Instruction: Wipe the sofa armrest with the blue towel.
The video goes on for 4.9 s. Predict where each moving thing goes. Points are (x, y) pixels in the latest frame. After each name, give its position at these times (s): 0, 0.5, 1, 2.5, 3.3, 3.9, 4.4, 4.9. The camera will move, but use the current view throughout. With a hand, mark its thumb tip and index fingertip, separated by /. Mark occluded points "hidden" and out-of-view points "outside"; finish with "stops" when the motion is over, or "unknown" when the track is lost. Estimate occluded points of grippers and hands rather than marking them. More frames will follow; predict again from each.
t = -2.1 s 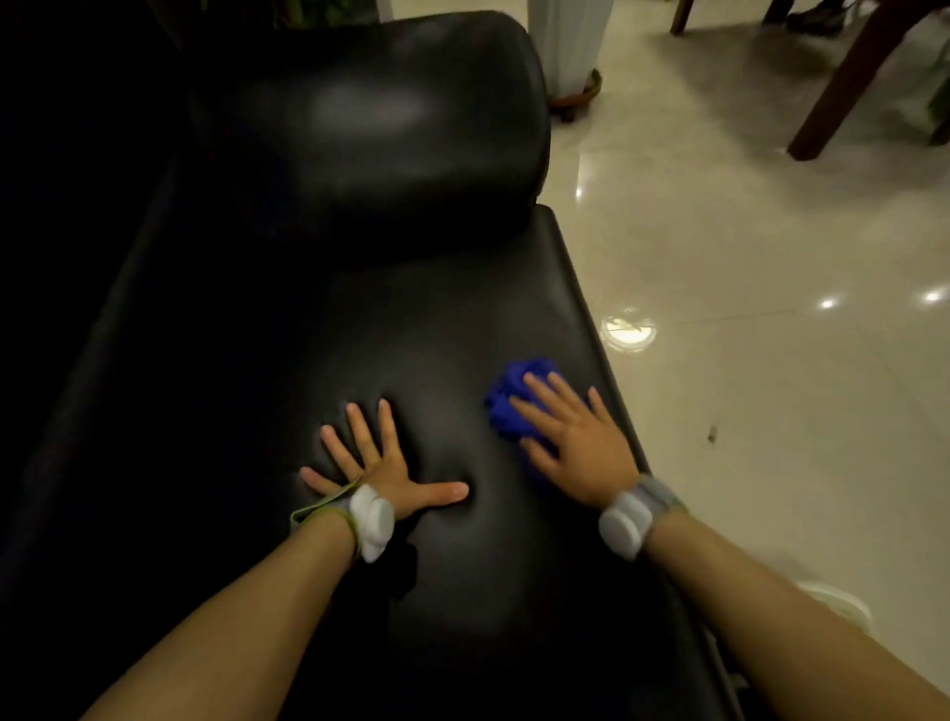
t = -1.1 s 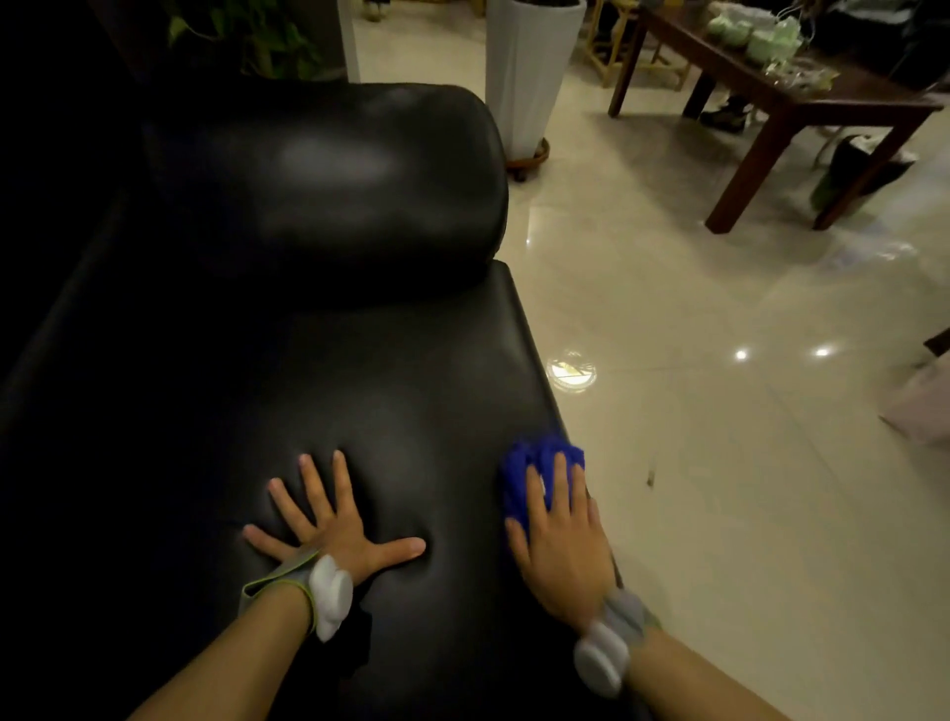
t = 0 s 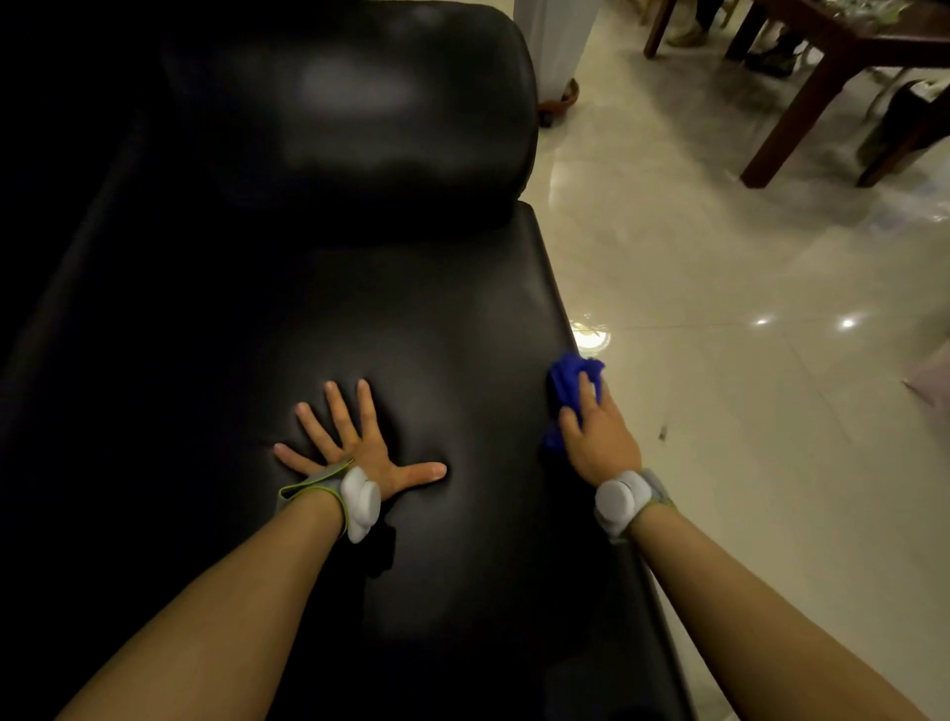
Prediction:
blue towel: (573, 389) (541, 403) (503, 399) (514, 435) (310, 576) (371, 441) (427, 428) (241, 661)
left hand: (450, 462)/(359, 382) (451, 463)/(358, 383) (447, 460)/(352, 384) (316, 477)/(282, 421) (303, 460)/(277, 419) (300, 462)/(278, 420) (151, 584)/(199, 485) (148, 566)/(193, 481)
right hand: (562, 411)/(580, 376) (542, 441)/(546, 390) (504, 443)/(500, 390) (498, 484)/(500, 441) (348, 654)/(295, 602) (375, 497)/(353, 445) (423, 466)/(421, 417) (319, 684)/(251, 663)

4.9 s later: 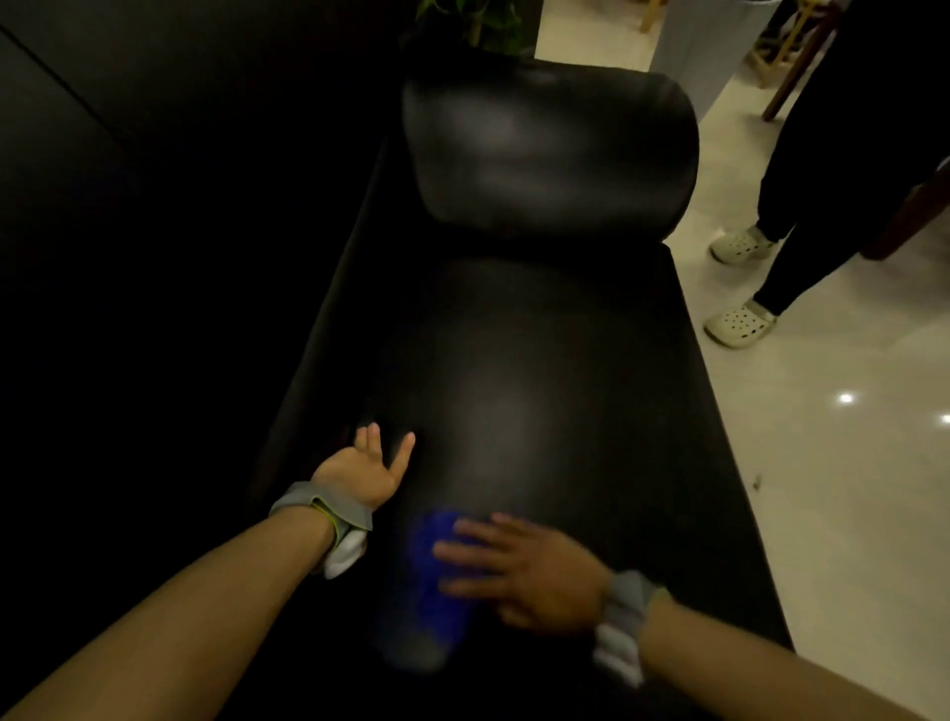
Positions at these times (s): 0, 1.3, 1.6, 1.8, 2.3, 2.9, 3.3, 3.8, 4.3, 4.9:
blue towel: (439, 572) (365, 565) (435, 439) (380, 549) (557, 474) (692, 524) (661, 608) (641, 637) (723, 552) (660, 637)
left hand: (369, 485)/(403, 427) (341, 305)/(337, 307) (352, 352)/(350, 317) (335, 385)/(350, 347) (420, 457)/(435, 435) (627, 547)/(565, 471) (619, 539)/(560, 469) (631, 545)/(563, 466) stops
right hand: (499, 606)/(448, 575) (390, 631)/(380, 604) (431, 485)/(419, 443) (403, 604)/(372, 570) (551, 521)/(543, 471) (681, 569)/(677, 516) (672, 686)/(644, 612) (656, 714)/(629, 640) (705, 596)/(702, 540) (648, 703)/(640, 630)

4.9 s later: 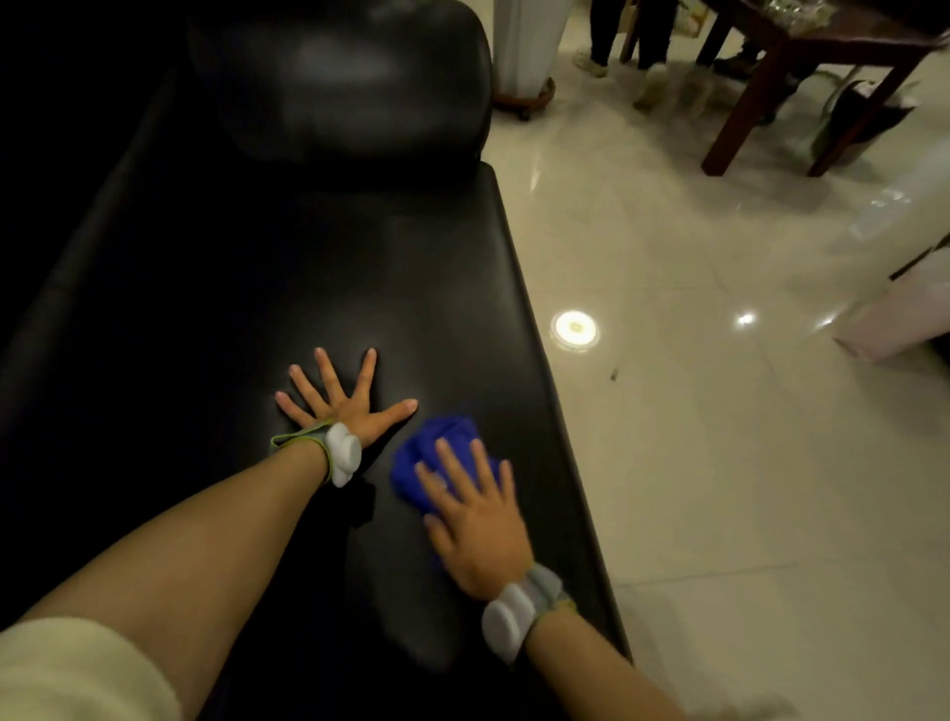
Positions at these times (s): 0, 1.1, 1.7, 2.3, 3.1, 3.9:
blue towel: (439, 464) (517, 503) (560, 483) (433, 353) (201, 371) (257, 457)
left hand: (420, 403)/(371, 354) (247, 601)/(181, 508) (245, 589)/(178, 509) (264, 588)/(181, 509) (271, 590)/(186, 508) (17, 547)/(62, 486)
right hand: (430, 517)/(421, 462) (473, 527)/(503, 487) (529, 504)/(553, 469) (410, 380)/(425, 352) (208, 407)/(190, 382) (243, 501)/(244, 447)

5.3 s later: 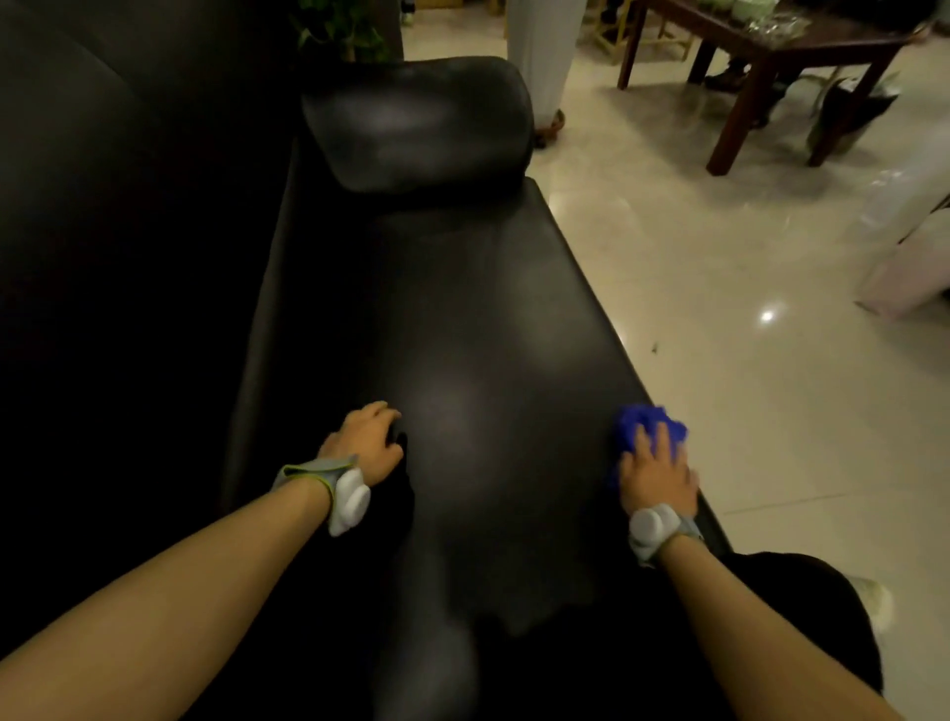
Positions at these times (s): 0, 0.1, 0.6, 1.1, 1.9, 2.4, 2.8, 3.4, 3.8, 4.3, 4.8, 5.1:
blue towel: (649, 436) (656, 444) (573, 425) (547, 348) (463, 348) (384, 504) (342, 536) (346, 634) outside outside outside outside
left hand: (395, 448)/(395, 413) (420, 455)/(404, 414) (459, 427)/(409, 444) (502, 431)/(407, 424) (491, 434)/(402, 412) (478, 698)/outside outside outside outside outside outside outside
right hand: (624, 455)/(637, 429) (625, 465)/(644, 438) (572, 461)/(567, 422) (552, 378)/(539, 348) (477, 375)/(450, 350) (427, 535)/(374, 531) (373, 558)/(328, 551) (377, 660)/(329, 657) outside outside outside outside

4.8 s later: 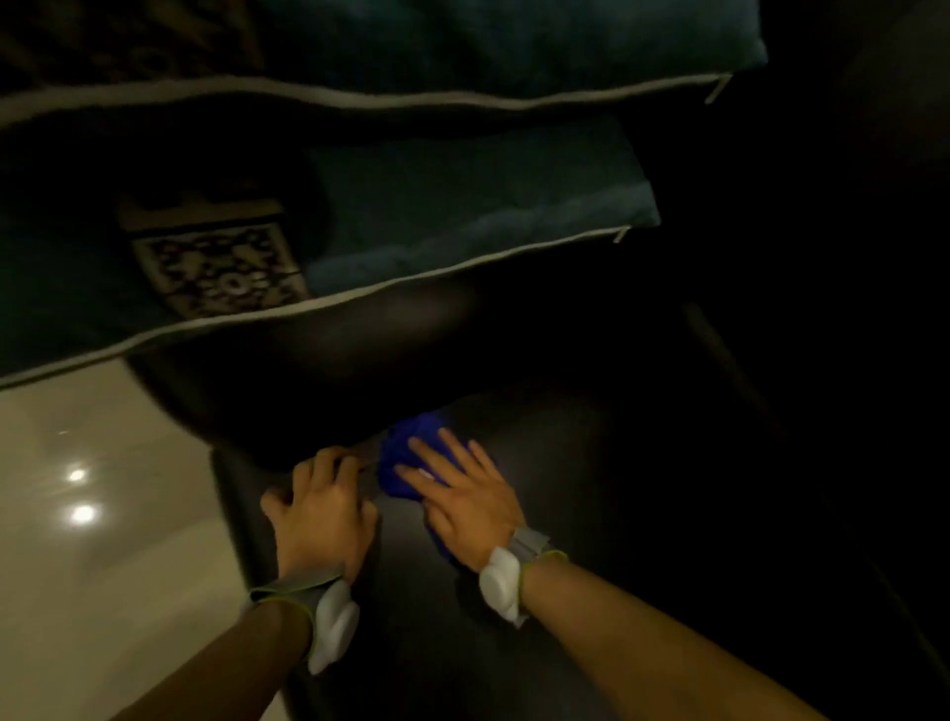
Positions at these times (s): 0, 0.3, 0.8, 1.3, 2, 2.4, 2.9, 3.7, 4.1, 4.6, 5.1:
blue towel: (414, 456) (485, 429) (425, 444) (481, 497) (593, 391) (598, 385) (475, 448) (317, 568) (321, 691) (329, 670) (396, 555)
left hand: (373, 499)/(362, 460) (306, 571)/(282, 529) (263, 598)/(260, 559) (442, 680)/(383, 658) (527, 625)/(394, 610) (526, 628)/(395, 611) (520, 627)/(394, 625) (494, 672)/(392, 613) outside outside outside/(345, 698)
right hand: (428, 505)/(400, 466) (462, 464)/(468, 416) (419, 473)/(412, 427) (491, 532)/(467, 490) (588, 410)/(576, 376) (592, 410)/(582, 376) (471, 474)/(452, 436) (344, 580)/(295, 565) (368, 689)/(315, 703) (373, 671)/(321, 669) (424, 577)/(384, 553)

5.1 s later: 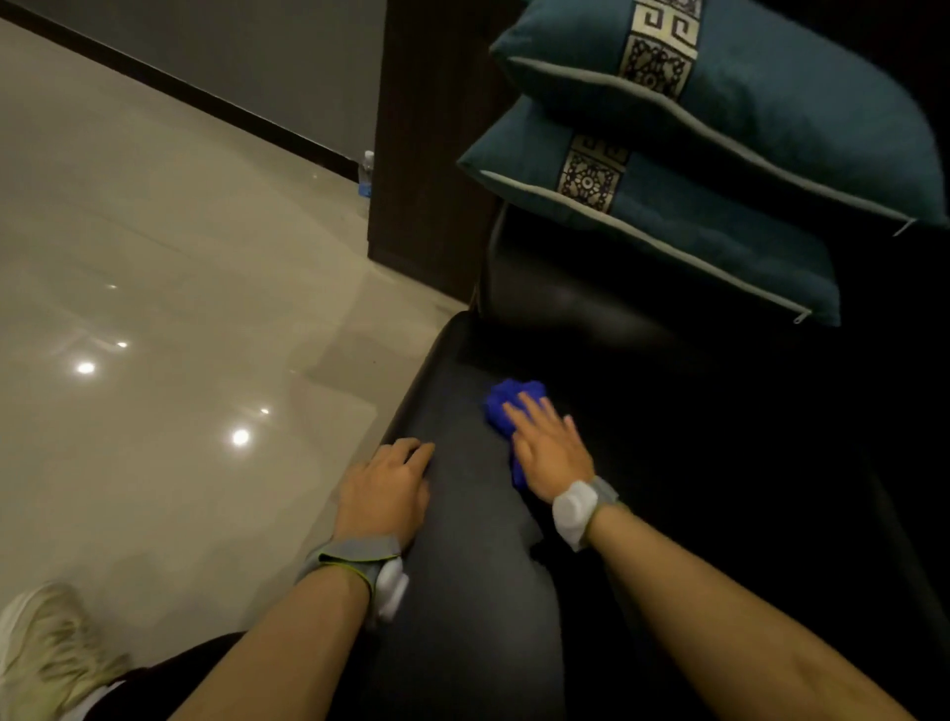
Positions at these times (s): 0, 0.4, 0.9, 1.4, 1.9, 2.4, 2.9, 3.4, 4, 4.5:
blue towel: (515, 409) (541, 444) (639, 481) (715, 533) (758, 605) (703, 637) (498, 660) (474, 638) (460, 457) (437, 488)
left hand: (427, 474)/(433, 440) (458, 502)/(464, 458) (500, 553)/(469, 465) (529, 598)/(504, 496) (518, 626)/(502, 534) (514, 656)/(507, 545) (426, 616)/(417, 522) (386, 596)/(397, 531) (306, 536)/(340, 525) (288, 507)/(327, 498)
right hand: (519, 438)/(507, 405) (555, 480)/(537, 445) (639, 514)/(631, 475) (699, 555)/(703, 517) (736, 623)/(744, 583) (672, 685)/(678, 617) outside/(478, 681) (511, 709)/(465, 653) (470, 500)/(449, 453) (437, 529)/(425, 476)

